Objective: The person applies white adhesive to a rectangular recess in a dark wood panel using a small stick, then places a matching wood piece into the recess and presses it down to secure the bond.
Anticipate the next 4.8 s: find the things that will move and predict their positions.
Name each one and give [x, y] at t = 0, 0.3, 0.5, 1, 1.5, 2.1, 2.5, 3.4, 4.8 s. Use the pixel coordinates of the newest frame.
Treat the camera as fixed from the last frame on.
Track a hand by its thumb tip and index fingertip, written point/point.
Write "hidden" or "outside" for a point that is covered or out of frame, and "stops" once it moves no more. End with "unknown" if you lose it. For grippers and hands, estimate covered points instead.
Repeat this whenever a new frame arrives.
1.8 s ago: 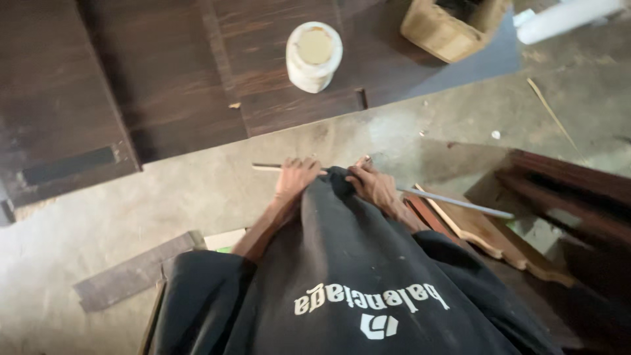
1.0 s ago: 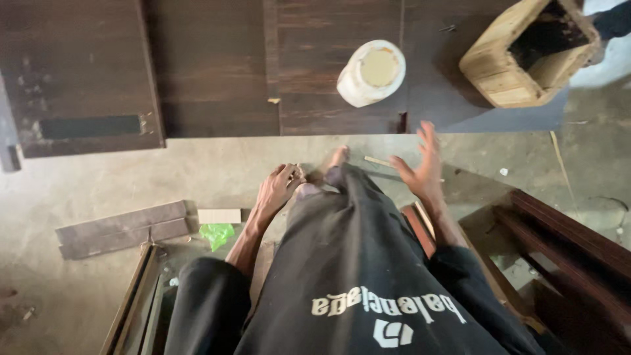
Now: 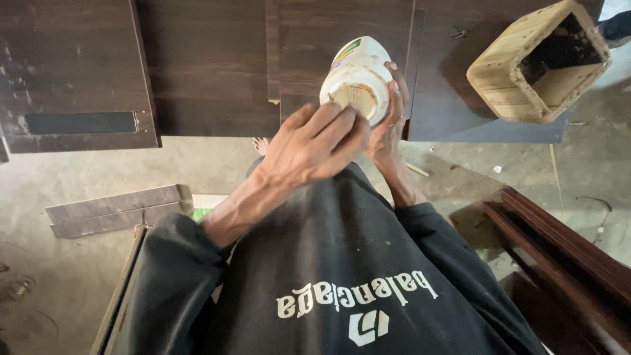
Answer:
white glue jar: [357, 81] [356, 81] [353, 81] [360, 84] [346, 82] [335, 83] [324, 80] [220, 71] outside
short wooden stick: [335, 102] [342, 99] [342, 100] [305, 91] [321, 104] [308, 100] [272, 106] [178, 143] [232, 88]
left hand: [346, 132]/[361, 119] [338, 129]/[348, 108] [340, 122]/[340, 101] [276, 89]/[269, 93] [322, 133]/[328, 115] [308, 104]/[297, 96] [232, 113]/[234, 113] [131, 175]/[144, 169] [168, 133]/[175, 121]
right hand: [351, 104]/[396, 84] [338, 107]/[392, 89] [331, 108]/[387, 90] [335, 106]/[394, 71] [328, 107]/[374, 87] [311, 106]/[361, 90] [308, 110]/[361, 66] [222, 107]/[239, 22] [241, 110]/[231, 93]

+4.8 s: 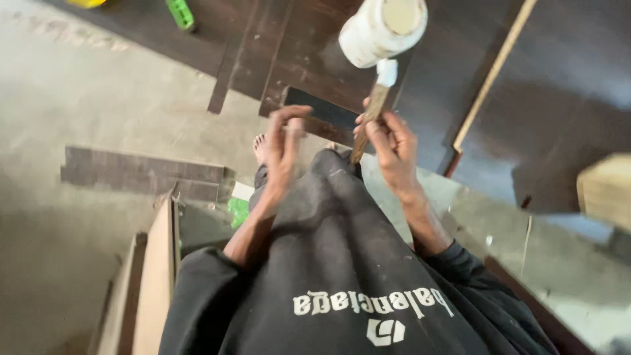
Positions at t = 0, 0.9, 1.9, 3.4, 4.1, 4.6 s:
short wooden stick: [373, 108] [387, 142] [365, 128] [417, 161] [419, 170] [415, 169]
right hand: [373, 129]/[368, 111] [392, 155]/[392, 141] [378, 139]/[376, 126] [418, 171]/[425, 161] [419, 183]/[425, 174] [420, 181]/[423, 173]

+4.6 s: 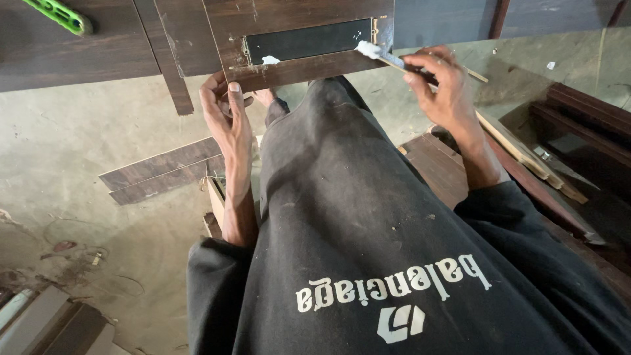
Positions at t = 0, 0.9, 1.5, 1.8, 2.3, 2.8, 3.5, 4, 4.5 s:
short wooden stick: [394, 61] [290, 38] [305, 26] [359, 34] [372, 28] [388, 32] [407, 19] outside hidden
left hand: [233, 83]/[224, 72] [231, 82]/[225, 73] [233, 84]/[228, 74] [235, 83]/[229, 74] [236, 82]/[232, 74] [238, 82]/[232, 75] [232, 91]/[204, 77] outside outside
right hand: [406, 74]/[407, 61] [310, 42]/[296, 26] [322, 35]/[318, 17] [375, 39]/[373, 24] [393, 24]/[384, 18] [404, 41]/[403, 26] [430, 21]/[420, 12] outside outside

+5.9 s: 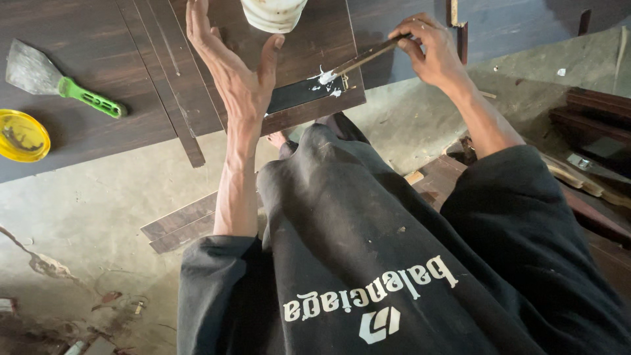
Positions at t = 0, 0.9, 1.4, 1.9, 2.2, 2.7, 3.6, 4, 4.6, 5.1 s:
white glue jar: [273, 13] [268, 2] [259, 5] [269, 3] outside outside outside stops
short wooden stick: [365, 57] outside [314, 15] [288, 18] [290, 19] outside [370, 63] [369, 55] [367, 53] [384, 32]
left hand: [283, 37]/[199, 9] [306, 22]/outside [303, 33]/[218, 25] [309, 41]/[256, 38] [311, 41]/[251, 23] [308, 22]/outside [265, 50]/[203, 26] [268, 54]/[212, 27] [271, 60]/[220, 31] [272, 69]/[231, 39]
right hand: [402, 41]/[394, 36] outside [367, 25]/[353, 5] [298, 43]/[308, 36] [300, 25]/[296, 16] [446, 16]/[433, 10] [408, 58]/[400, 53] [412, 47]/[406, 42] [397, 53]/[393, 39] [408, 44]/[409, 30]

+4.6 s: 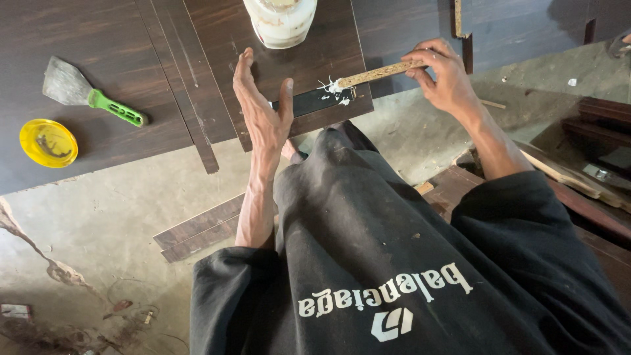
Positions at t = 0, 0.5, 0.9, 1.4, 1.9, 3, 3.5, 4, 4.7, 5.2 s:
short wooden stick: [380, 73] [397, 54] [397, 52] [392, 70] [403, 63] [344, 86] [338, 80] [334, 78] [339, 83] [341, 76]
left hand: [288, 80]/[242, 54] [289, 88]/[252, 62] [310, 92]/[307, 88] [264, 125]/[232, 103] [279, 146]/[245, 116] [329, 102]/[331, 89] [324, 96]/[325, 85] [317, 99]/[322, 85] [322, 109]/[327, 91] [327, 88]/[330, 77]
right hand: [409, 73]/[405, 60] [420, 65]/[421, 52] [420, 75]/[401, 82] [410, 99]/[389, 98] [415, 98]/[396, 92] [423, 90]/[440, 64] [415, 97]/[434, 71] [414, 99]/[430, 74] [410, 102]/[425, 78] [408, 102]/[423, 79]

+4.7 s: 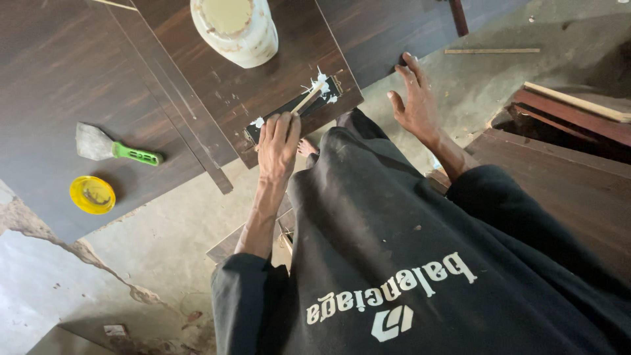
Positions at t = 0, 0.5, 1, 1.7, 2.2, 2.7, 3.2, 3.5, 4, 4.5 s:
short wooden stick: [303, 105] [303, 97] [307, 115] [287, 129] [260, 137] [262, 143] [278, 150] [275, 149] [264, 136] [280, 146]
left hand: [293, 133]/[293, 116] [293, 112]/[292, 102] [294, 130]/[293, 119] [280, 153]/[279, 139] [260, 157]/[258, 146] [267, 155]/[263, 153] [272, 167]/[272, 159] [270, 168]/[269, 158] [272, 161]/[269, 154] [279, 165]/[276, 161]

